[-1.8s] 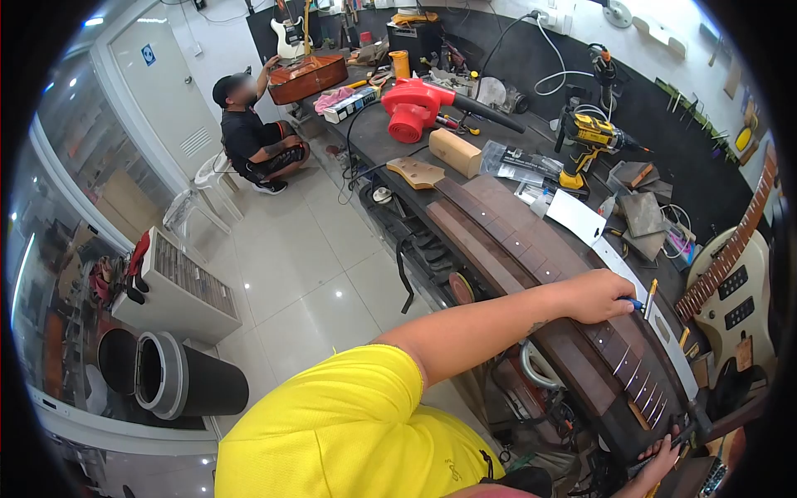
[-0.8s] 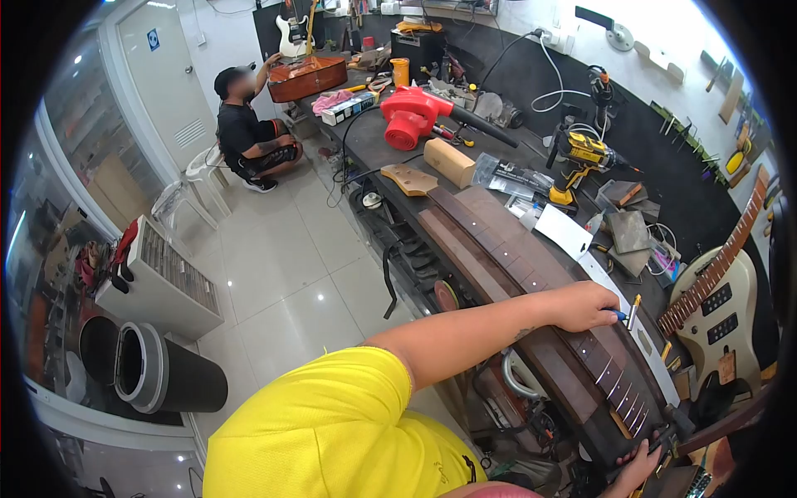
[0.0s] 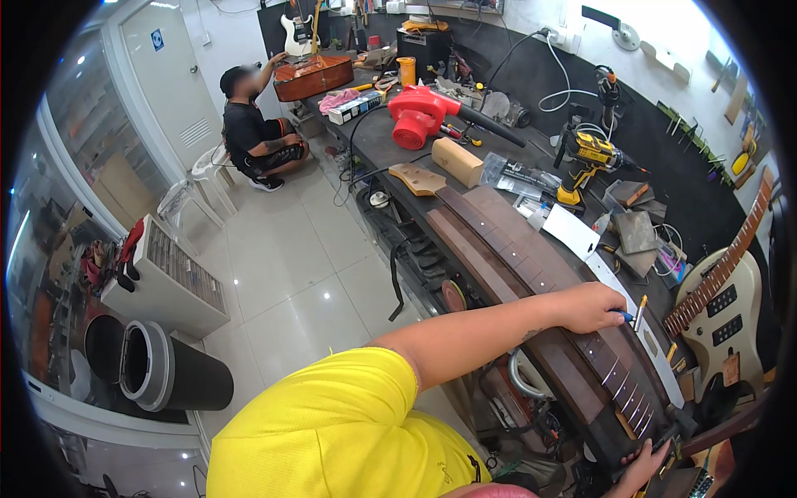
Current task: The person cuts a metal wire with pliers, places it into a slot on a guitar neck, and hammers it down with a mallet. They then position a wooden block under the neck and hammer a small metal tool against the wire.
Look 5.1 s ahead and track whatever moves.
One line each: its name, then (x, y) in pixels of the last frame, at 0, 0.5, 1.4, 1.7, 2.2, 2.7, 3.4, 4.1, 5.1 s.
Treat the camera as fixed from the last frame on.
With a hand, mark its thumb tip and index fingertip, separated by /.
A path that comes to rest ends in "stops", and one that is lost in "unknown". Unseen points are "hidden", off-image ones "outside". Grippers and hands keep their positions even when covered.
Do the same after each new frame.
black rubber mallet: (671, 432) (672, 432) (670, 433) (668, 434) (666, 434) (675, 429) (677, 352) (682, 386) (660, 399)
small metal fret-setting tool with blue handle: (629, 316) (630, 318) (631, 316) (634, 310) (625, 337) (624, 351) (623, 349) (623, 346) (630, 333)
left hand: (622, 319)/(618, 313) (622, 320)/(617, 314) (624, 318)/(626, 309) (624, 316)/(627, 303) (621, 335)/(627, 326) (619, 345)/(625, 336) (617, 344)/(622, 339) (613, 349)/(620, 343) (621, 337)/(627, 325)
right hand: (651, 438)/(670, 431) (652, 438)/(675, 434) (651, 438)/(675, 431) (650, 437)/(673, 430) (650, 436)/(674, 429) (660, 432)/(681, 423) (662, 379)/(684, 346) (666, 408)/(692, 378) (643, 415)/(671, 383)

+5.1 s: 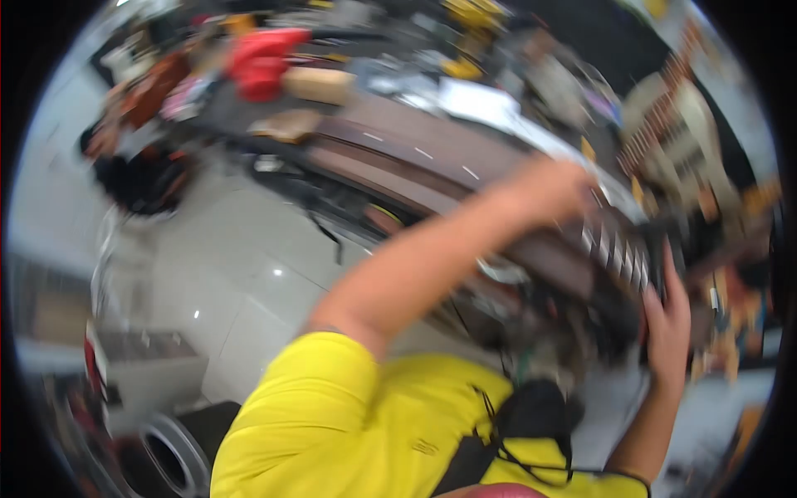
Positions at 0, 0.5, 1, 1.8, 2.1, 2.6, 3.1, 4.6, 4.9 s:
black rubber mallet: (658, 261) (667, 239) (652, 223) (673, 222) (667, 220) (643, 225) (648, 226) (710, 225) (688, 222)
small metal fret-setting tool with blue handle: (595, 195) (594, 218) (594, 218) (597, 207) (596, 218) stops
left hand: (587, 203)/(588, 188) (587, 214)/(590, 205) (587, 214)/(589, 205) (590, 206)/(591, 199) (585, 214)/(589, 206) stops
right hand: (647, 284)/(663, 240) (659, 269)/(671, 228) (643, 251)/(654, 211) (664, 248)/(676, 211) (660, 246)/(673, 207) (647, 249)/(661, 209) (636, 261)/(646, 221) (697, 251)/(713, 210) (670, 252)/(686, 211)

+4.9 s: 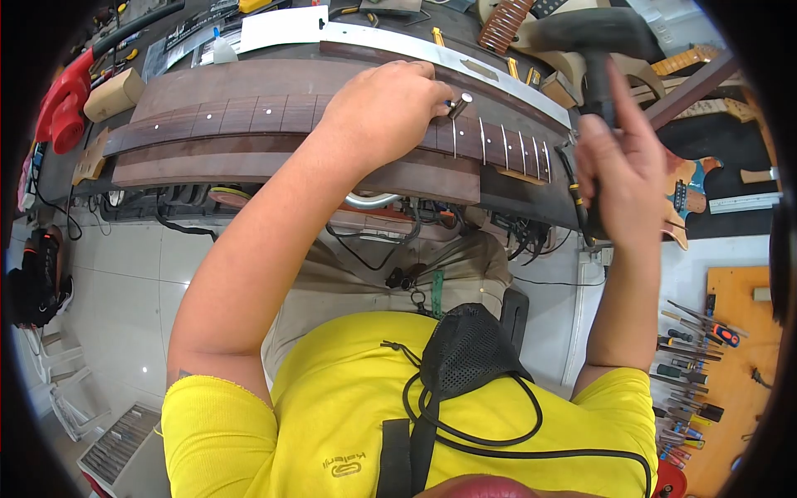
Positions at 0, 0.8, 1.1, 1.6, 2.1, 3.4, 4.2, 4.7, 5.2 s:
black rubber mallet: (598, 77) (525, 102) (527, 103) (581, 92) (549, 90) (524, 113) (555, 121) (562, 129) (541, 143)
small metal fret-setting tool with blue handle: (457, 106) (457, 109) (457, 110) (454, 86) (457, 104) (457, 116) (461, 121) (459, 129) (460, 132)
left hand: (437, 102)/(441, 90) (436, 107)/(443, 94) (435, 106)/(442, 92) (438, 90)/(437, 80) (437, 102)/(442, 90) (437, 109)/(446, 96) (437, 114)/(444, 103) (433, 120)/(443, 110) (434, 123)/(448, 113)
right hand: (581, 119)/(590, 65) (526, 144)/(531, 89) (547, 127)/(562, 69) (572, 132)/(580, 79) (542, 131)/(550, 78) (559, 141)/(581, 82) (540, 164)/(556, 103) (544, 184)/(556, 122) (545, 189)/(557, 121)

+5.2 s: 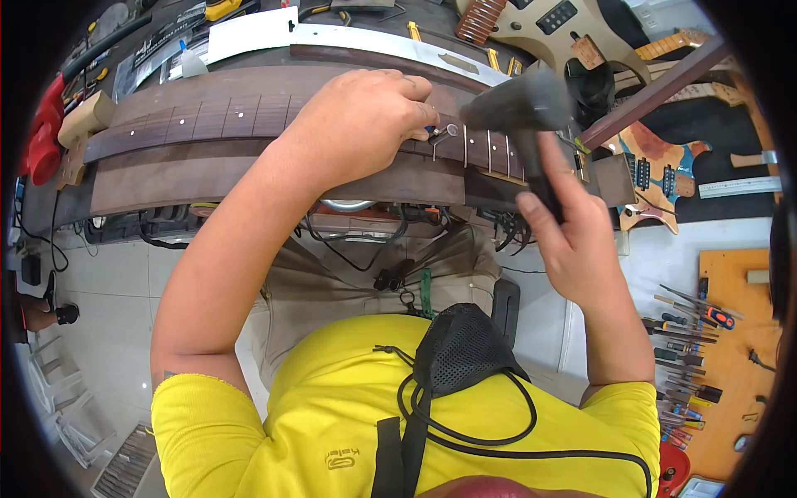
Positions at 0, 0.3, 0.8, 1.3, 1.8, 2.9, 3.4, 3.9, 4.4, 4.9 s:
black rubber mallet: (527, 142) (523, 149) (509, 158) (536, 166) (561, 147) (587, 152) (564, 157) (546, 138) (518, 125) (505, 133)
small metal fret-setting tool with blue handle: (440, 133) (439, 135) (434, 137) (438, 135) (438, 140) (442, 111) (414, 30) (417, 67) (417, 70) (427, 71)
left hand: (412, 125)/(426, 113) (414, 128)/(426, 112) (413, 132)/(426, 115) (417, 130)/(428, 115) (413, 132)/(423, 118) (422, 114)/(430, 100) (409, 45)/(410, 36) (402, 114)/(397, 83) (404, 116)/(397, 97) (394, 80)/(399, 80)
right hand: (532, 190)/(543, 118) (515, 201)/(528, 134) (511, 200)/(523, 134) (532, 202)/(556, 139) (542, 196)/(567, 124) (557, 201)/(595, 135) (546, 190)/(572, 140) (535, 175)/(559, 123) (509, 169)/(528, 112) (501, 174)/(517, 118)

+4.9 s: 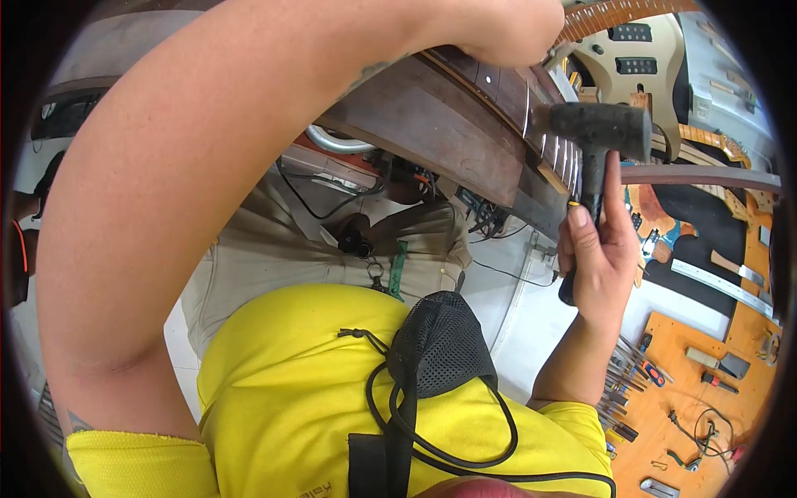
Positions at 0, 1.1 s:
black rubber mallet: (593, 162) (595, 108)
right hand: (575, 202)/(604, 152) (591, 145)/(595, 97)

